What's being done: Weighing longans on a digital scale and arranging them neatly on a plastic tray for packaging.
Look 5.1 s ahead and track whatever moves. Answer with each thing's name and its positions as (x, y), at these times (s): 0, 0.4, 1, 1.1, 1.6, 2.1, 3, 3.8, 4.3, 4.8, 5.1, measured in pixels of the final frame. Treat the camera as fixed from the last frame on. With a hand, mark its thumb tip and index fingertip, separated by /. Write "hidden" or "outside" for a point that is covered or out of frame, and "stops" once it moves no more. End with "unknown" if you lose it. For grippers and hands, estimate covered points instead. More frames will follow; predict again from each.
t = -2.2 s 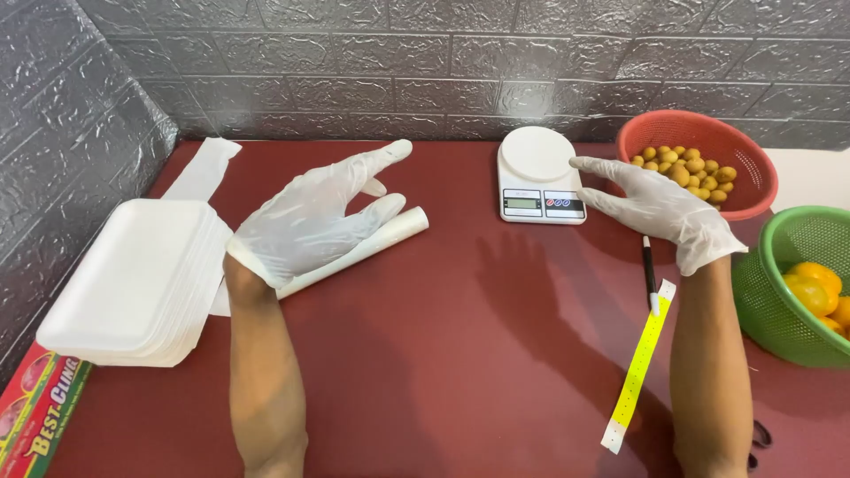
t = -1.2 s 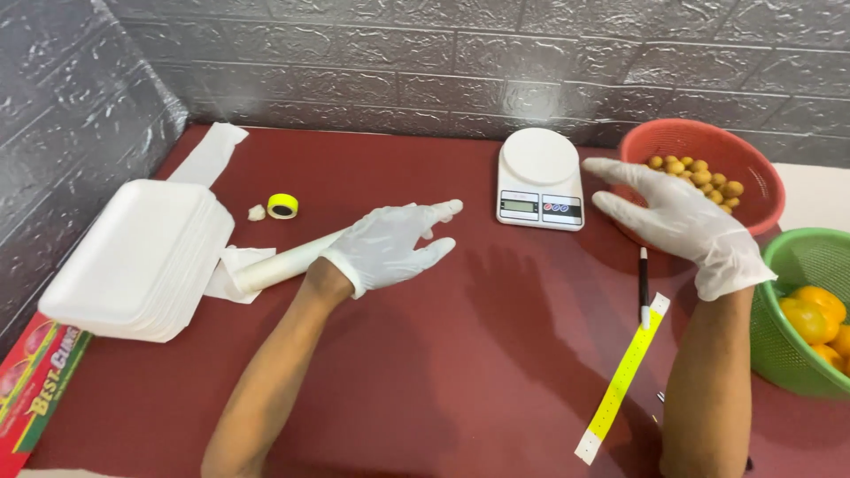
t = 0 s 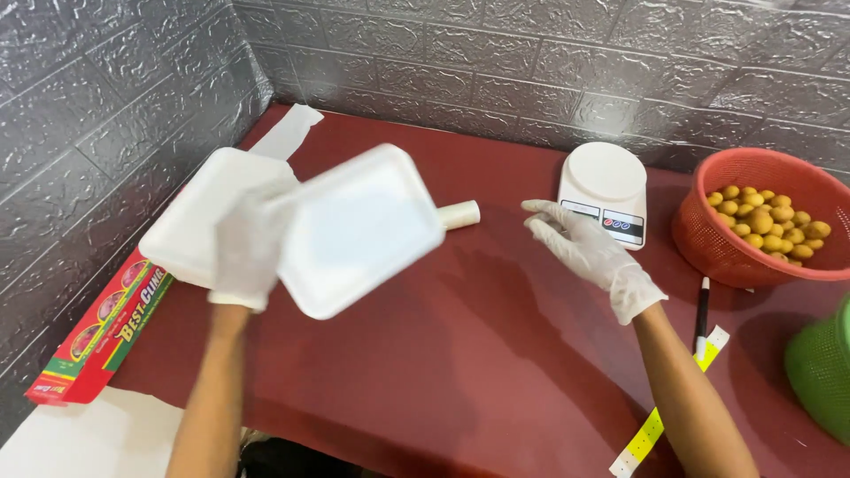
white foam tray: (356, 231) (504, 335) (550, 324) (550, 324) (550, 324) (550, 324) (481, 241) (467, 223) (463, 222) stops
cling film roll: (452, 216) (452, 216) (375, 215) (369, 215) (364, 219) stops
white digital scale: (603, 195) (603, 195) (603, 195) (603, 195) (603, 195) (603, 195) (603, 195) (607, 189) (602, 207) (579, 265) (580, 265)
left hand: (282, 221)/(285, 200) (469, 293)/(472, 277) (394, 214)/(379, 199) (386, 221)/(366, 203) (416, 226)/(409, 191) (451, 263)/(461, 236) (427, 245)/(414, 240) (429, 240)/(400, 239) (427, 240)/(398, 238) (428, 241)/(398, 235) (424, 242)/(400, 230)
right hand: (534, 225)/(524, 204) (540, 283)/(538, 263) (581, 281)/(585, 271) (589, 284)/(588, 278) (610, 270)/(606, 261) (758, 227)/(755, 216) (698, 180)/(694, 164) (548, 217)/(631, 183) (543, 245)/(618, 205) (540, 328)/(588, 271) (568, 333)/(576, 304)

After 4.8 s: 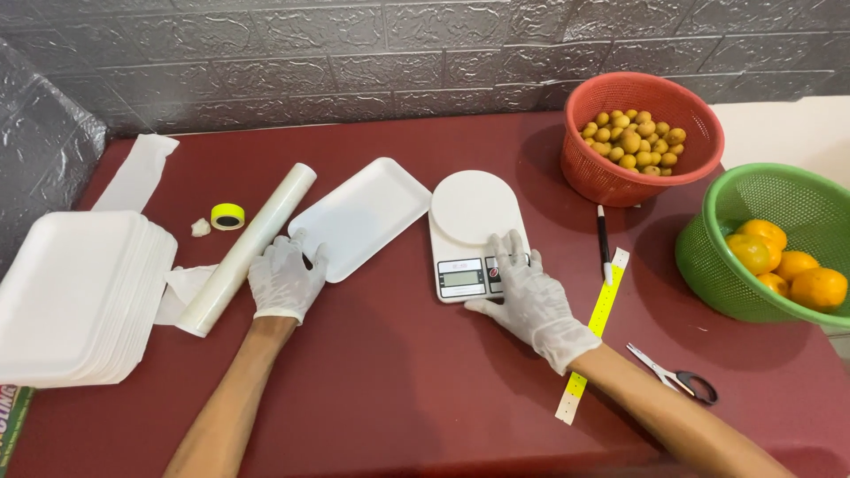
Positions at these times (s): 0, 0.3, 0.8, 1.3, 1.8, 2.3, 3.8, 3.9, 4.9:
white foam tray: (360, 218) (359, 220) (360, 220) (359, 219) (351, 209) (351, 220) (480, 200) stops
left hand: (331, 252)/(299, 253) (328, 254)/(300, 247) (332, 250)/(301, 246) (332, 250)/(303, 255) (319, 238)/(298, 229) (302, 242)/(286, 220) (346, 266)/(329, 217) (345, 265)/(330, 217) (353, 267)/(345, 222)
right hand: (463, 308)/(494, 237) (490, 303)/(491, 273) (492, 296)/(503, 255) (500, 241)/(500, 205) (454, 234)/(454, 207) (432, 227)/(437, 185) (548, 213)/(535, 187) (561, 185)/(554, 166) (643, 131)/(643, 115)

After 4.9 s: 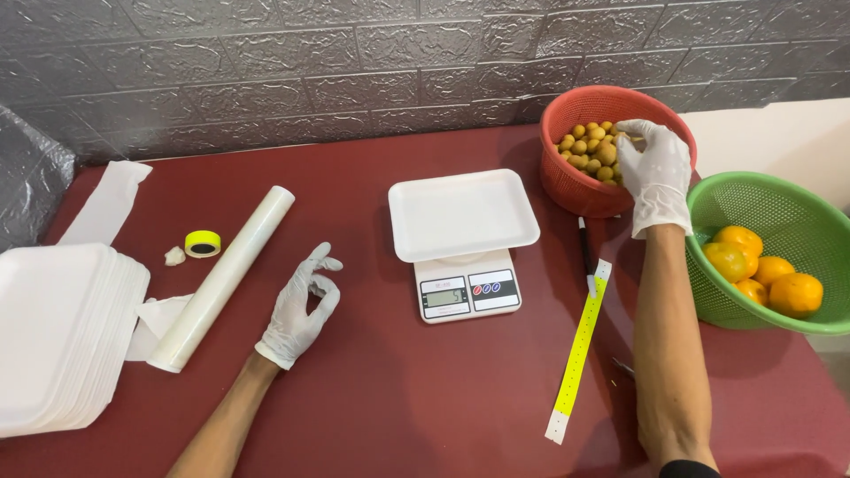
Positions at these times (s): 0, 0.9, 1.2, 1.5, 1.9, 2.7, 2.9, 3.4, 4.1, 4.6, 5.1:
round yellow-brown longan: hidden hidden hidden hidden (526, 143) (452, 205) (469, 234) (501, 291) (461, 242) (430, 205) (424, 211)
left hand: (334, 290)/(324, 244) (337, 290)/(330, 248) (337, 290)/(331, 249) (336, 292)/(335, 251) (336, 292)/(331, 252) (336, 294)/(332, 254) stops
right hand: (619, 141)/(618, 125) (590, 173)/(600, 151) (590, 162)/(607, 157) (617, 171)/(601, 160) (533, 163)/(529, 129) (458, 220)/(451, 211) (498, 269)/(486, 273) (482, 290)/(480, 287) (463, 250)/(463, 246) (442, 215)/(438, 205) (440, 217)/(434, 201)

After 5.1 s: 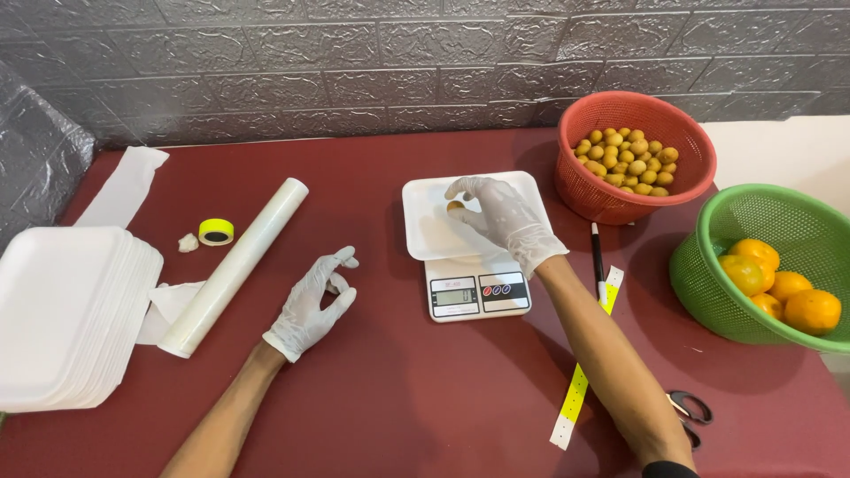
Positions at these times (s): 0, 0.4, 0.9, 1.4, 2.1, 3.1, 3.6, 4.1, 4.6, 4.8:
round yellow-brown longan: (456, 207) (478, 225) stops
right hand: (456, 216)/(451, 200) (487, 174)/(489, 158) (597, 162)/(605, 155) (602, 151)/(621, 158) (607, 170)/(618, 159) (467, 203)/(466, 183) (573, 149)/(574, 139) (593, 146)/(612, 161) (618, 164)/(621, 146) (610, 141)/(618, 127)

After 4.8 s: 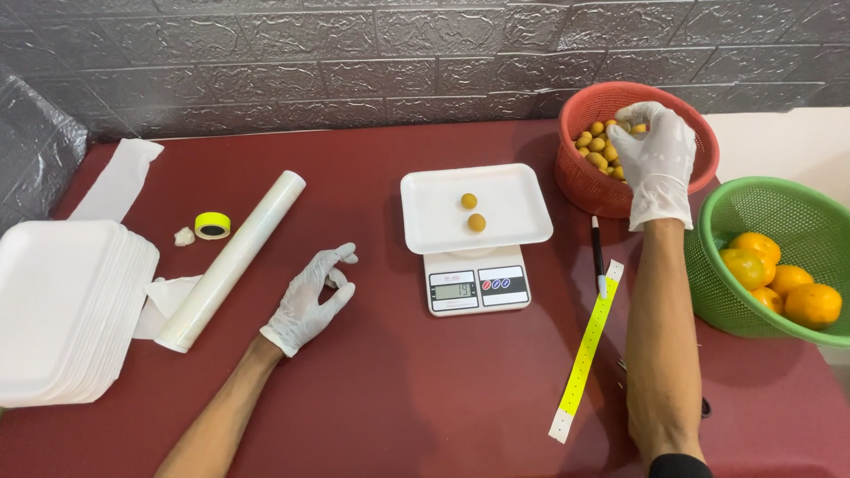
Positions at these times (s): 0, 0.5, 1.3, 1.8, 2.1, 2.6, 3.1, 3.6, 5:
round yellow-brown longan: hidden (515, 166) (480, 194) stops
round yellow-brown longan: hidden hidden hidden hidden hidden hidden (597, 146) (497, 191) (492, 211)
right hand: (610, 134)/(619, 120) (510, 180)/(510, 158) (511, 172)/(511, 153) (608, 154)/(613, 148) (609, 157)/(616, 148) (595, 151)/(589, 140) (596, 149)/(615, 138) (492, 203)/(494, 182) (611, 152)/(622, 147)

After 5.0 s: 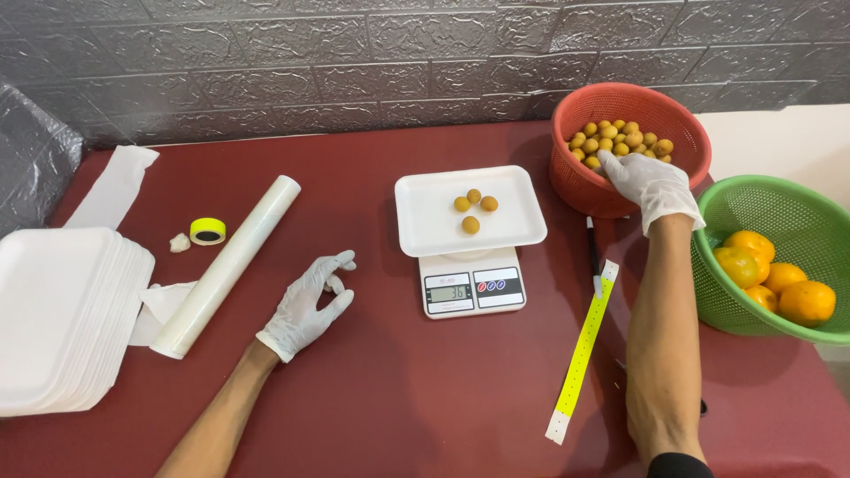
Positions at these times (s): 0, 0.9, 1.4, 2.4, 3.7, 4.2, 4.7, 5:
round yellow-brown longan: hidden hidden hidden (564, 140) (493, 203) stops
right hand: (604, 152)/(615, 147) (588, 150)/(600, 155) (591, 145)/(603, 154) (555, 152)/(569, 132) (595, 161)/(603, 162) (588, 155)/(600, 159) (592, 156)/(607, 177) (602, 161)/(614, 164)

